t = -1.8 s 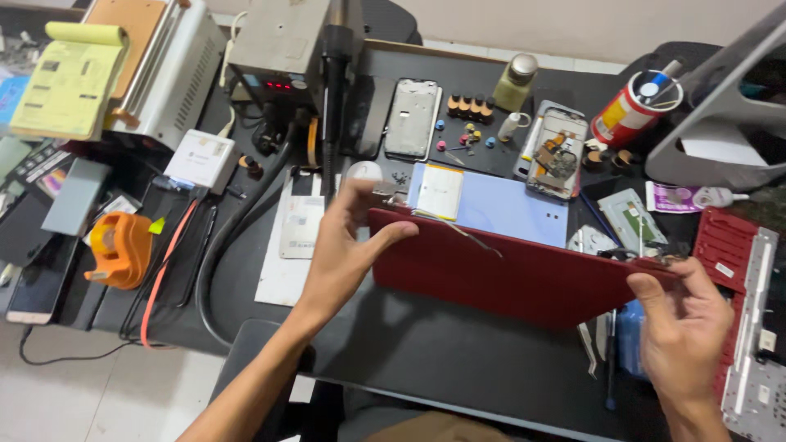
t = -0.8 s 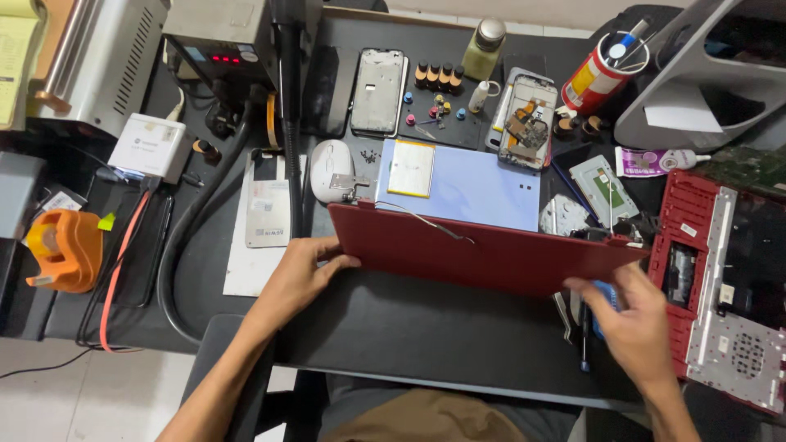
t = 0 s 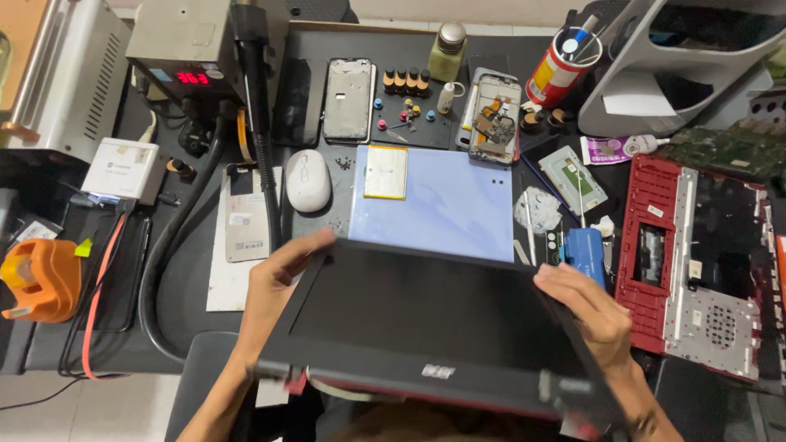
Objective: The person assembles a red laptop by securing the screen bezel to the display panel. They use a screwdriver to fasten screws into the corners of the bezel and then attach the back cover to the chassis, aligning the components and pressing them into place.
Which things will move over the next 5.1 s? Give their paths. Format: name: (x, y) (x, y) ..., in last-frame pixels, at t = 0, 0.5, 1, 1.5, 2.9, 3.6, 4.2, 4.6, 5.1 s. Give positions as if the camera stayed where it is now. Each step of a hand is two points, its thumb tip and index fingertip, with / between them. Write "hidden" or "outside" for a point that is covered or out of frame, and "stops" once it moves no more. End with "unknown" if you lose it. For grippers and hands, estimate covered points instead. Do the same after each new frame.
laptop display panel with red lid and black bezel: (436, 325) (432, 299) (408, 265) (404, 241) (515, 264) (480, 268) (442, 246) (403, 259) (418, 272)
red laptop palmrest chassis: (694, 264) (694, 264) (694, 264) (694, 264) (694, 264) (704, 269) (708, 270) (712, 260) (716, 229)
left hand: (329, 275)/(322, 235) (297, 246)/(332, 248) (308, 254)/(322, 232) (306, 251)/(319, 228) (410, 247)/(440, 231) (423, 248)/(431, 231) (387, 201)/(400, 189) (392, 191)/(382, 181) (439, 212)/(431, 198)
right hand: (545, 299)/(544, 278) (555, 283)/(555, 268) (524, 280)/(507, 266) (514, 284)/(495, 265) (592, 266)/(562, 254) (606, 264)/(641, 247) (614, 257)/(634, 247) (632, 243)/(650, 237) (674, 264)/(693, 258)

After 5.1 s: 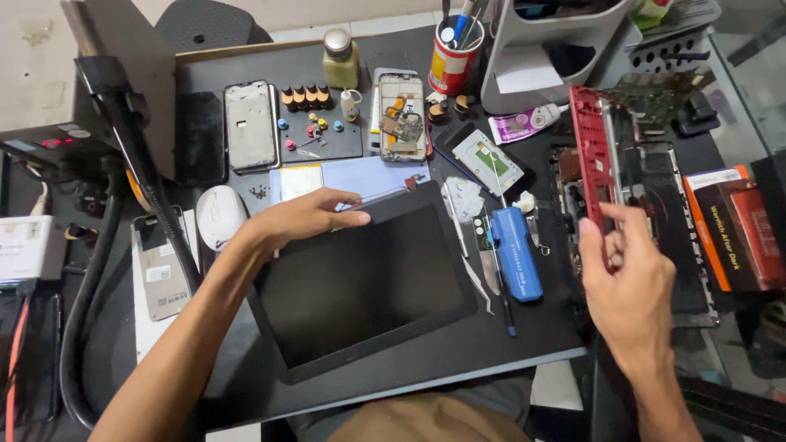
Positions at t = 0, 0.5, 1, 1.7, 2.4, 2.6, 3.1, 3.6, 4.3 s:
laptop display panel with red lid and black bezel: (359, 282) (367, 284) (321, 304) (367, 233) hidden hidden hidden hidden hidden
red laptop palmrest chassis: (610, 184) (584, 236) (472, 306) (396, 312) (372, 275) (374, 282) (364, 284) (370, 282) (373, 280)
left hand: (366, 218)/(362, 204) (374, 219)/(369, 208) (356, 186)/(369, 169) (296, 231)/(305, 215) (297, 220)/(296, 217) (298, 221)/(297, 217) (293, 228)/(290, 215) (281, 267)/(258, 240) (256, 242)/(284, 243)
right hand: (585, 225)/(602, 215) (582, 342)/(589, 315) (503, 391)/(471, 376) (432, 390)/(410, 371) (409, 352)/(386, 318) (405, 367)/(390, 336) (416, 329)/(415, 292) (455, 271)/(465, 240) (457, 262)/(466, 232)

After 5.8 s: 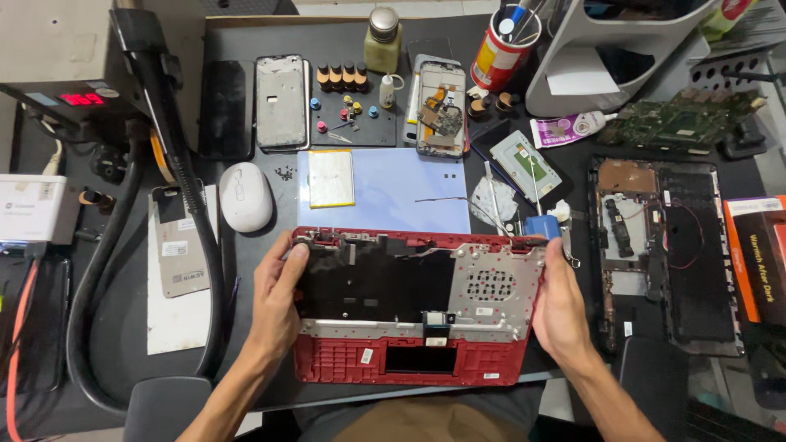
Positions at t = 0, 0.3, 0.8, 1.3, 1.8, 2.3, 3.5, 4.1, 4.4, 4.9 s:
red laptop palmrest chassis: (415, 307) (420, 318) (418, 313) (407, 303) (405, 304) (399, 301) (378, 302) (395, 290) (388, 299) (390, 303)
left hand: (304, 248)/(323, 236) (313, 256)/(333, 241) (308, 252)/(328, 245) (288, 241)/(307, 243) (294, 242)/(307, 244) (292, 236)/(295, 242) (308, 211)/(314, 214) (402, 174)/(406, 174) (431, 185)/(430, 180) (440, 194)/(438, 184)
right hand: (560, 242)/(517, 237) (544, 240)/(509, 242) (537, 242)/(509, 247) (514, 246)/(496, 235) (498, 257)/(502, 222) (498, 262)/(510, 218) (478, 284)/(490, 241) (469, 314)/(485, 268) (463, 332)/(470, 289) (468, 320)/(474, 291)

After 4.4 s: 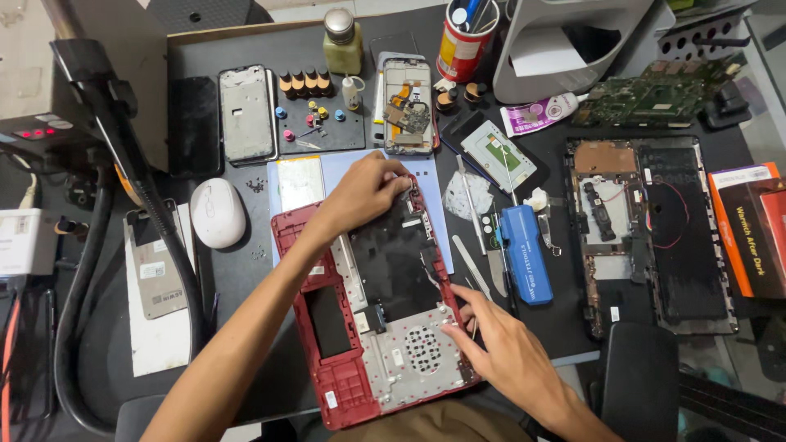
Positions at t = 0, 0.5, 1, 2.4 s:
red laptop palmrest chassis: (375, 301) (376, 304) (374, 298) (391, 293)
silver touchpad with green circuit board: (499, 156) (499, 156) (495, 153) (550, 128)
left hand: (407, 183)/(408, 177) (417, 191)/(414, 181) (479, 193)/(487, 165) (330, 302)/(294, 294)
right hand: (448, 330)/(454, 285) (450, 317)/(455, 287) (513, 165)/(532, 149) (578, 136)/(587, 119)

